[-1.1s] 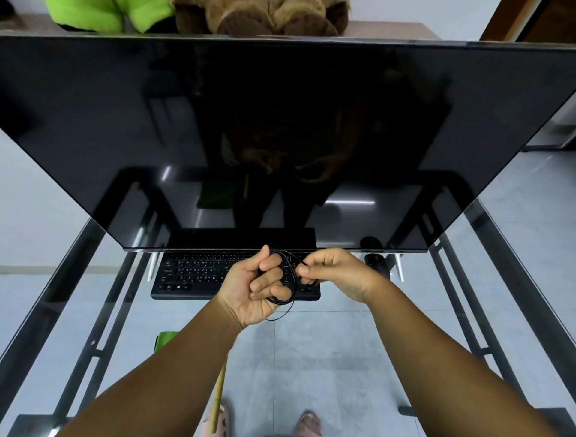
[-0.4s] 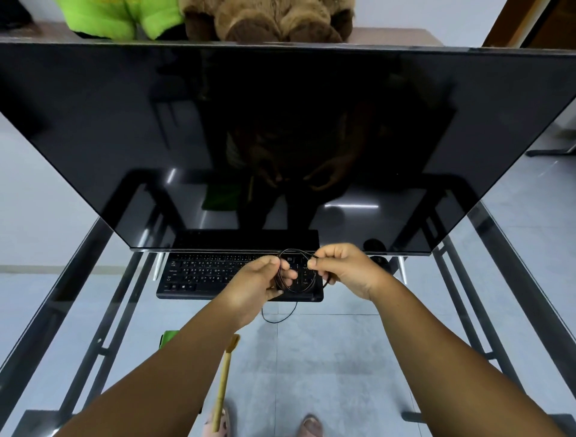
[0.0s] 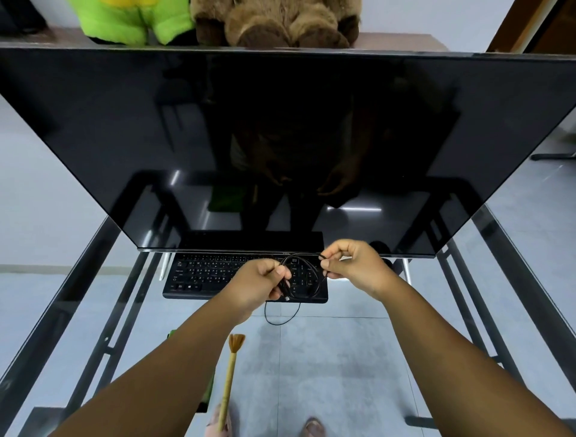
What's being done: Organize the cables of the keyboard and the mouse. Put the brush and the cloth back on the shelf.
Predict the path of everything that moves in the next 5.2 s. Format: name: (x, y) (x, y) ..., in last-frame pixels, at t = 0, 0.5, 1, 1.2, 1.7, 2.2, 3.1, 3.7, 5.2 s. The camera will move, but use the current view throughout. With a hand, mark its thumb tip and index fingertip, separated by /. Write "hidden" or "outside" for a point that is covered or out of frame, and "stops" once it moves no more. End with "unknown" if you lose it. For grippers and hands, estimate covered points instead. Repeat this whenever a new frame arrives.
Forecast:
coiled black cable: (301, 277) (298, 272) (296, 266) (301, 264) (312, 264) (328, 282) (350, 276) (357, 272) (339, 277)
green cloth with black edge: (206, 395) (206, 395) (206, 395) (206, 395) (206, 395) (206, 395) (206, 395) (206, 395) (156, 379)
wooden-handled brush: (229, 378) (229, 378) (229, 378) (229, 378) hidden hidden hidden hidden (201, 387)
left hand: (281, 268)/(289, 279) (281, 264)/(289, 272) (278, 260)/(289, 264) (283, 263)/(293, 267) (309, 268)/(310, 267) (317, 277)/(316, 285) (340, 270)/(333, 265) (342, 274)/(341, 262) (182, 355)/(166, 350)
right hand: (321, 264)/(322, 260) (318, 262)/(316, 257) (315, 265)/(316, 258) (319, 264)/(321, 260) (326, 271)/(327, 267) (365, 281)/(362, 278) (369, 309)/(376, 284) (369, 309)/(374, 286) (225, 362)/(239, 371)

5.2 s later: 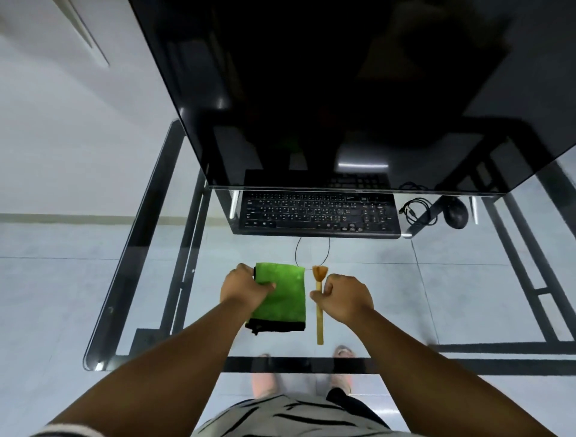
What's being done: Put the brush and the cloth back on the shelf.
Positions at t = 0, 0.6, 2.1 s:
green cloth with black edge: (279, 296) (288, 281) outside
wooden-handled brush: (320, 304) (344, 274) outside
left hand: (273, 283)/(257, 280) (284, 262)/(276, 261) outside
right hand: (313, 290)/(327, 297) (336, 261)/(341, 266) outside

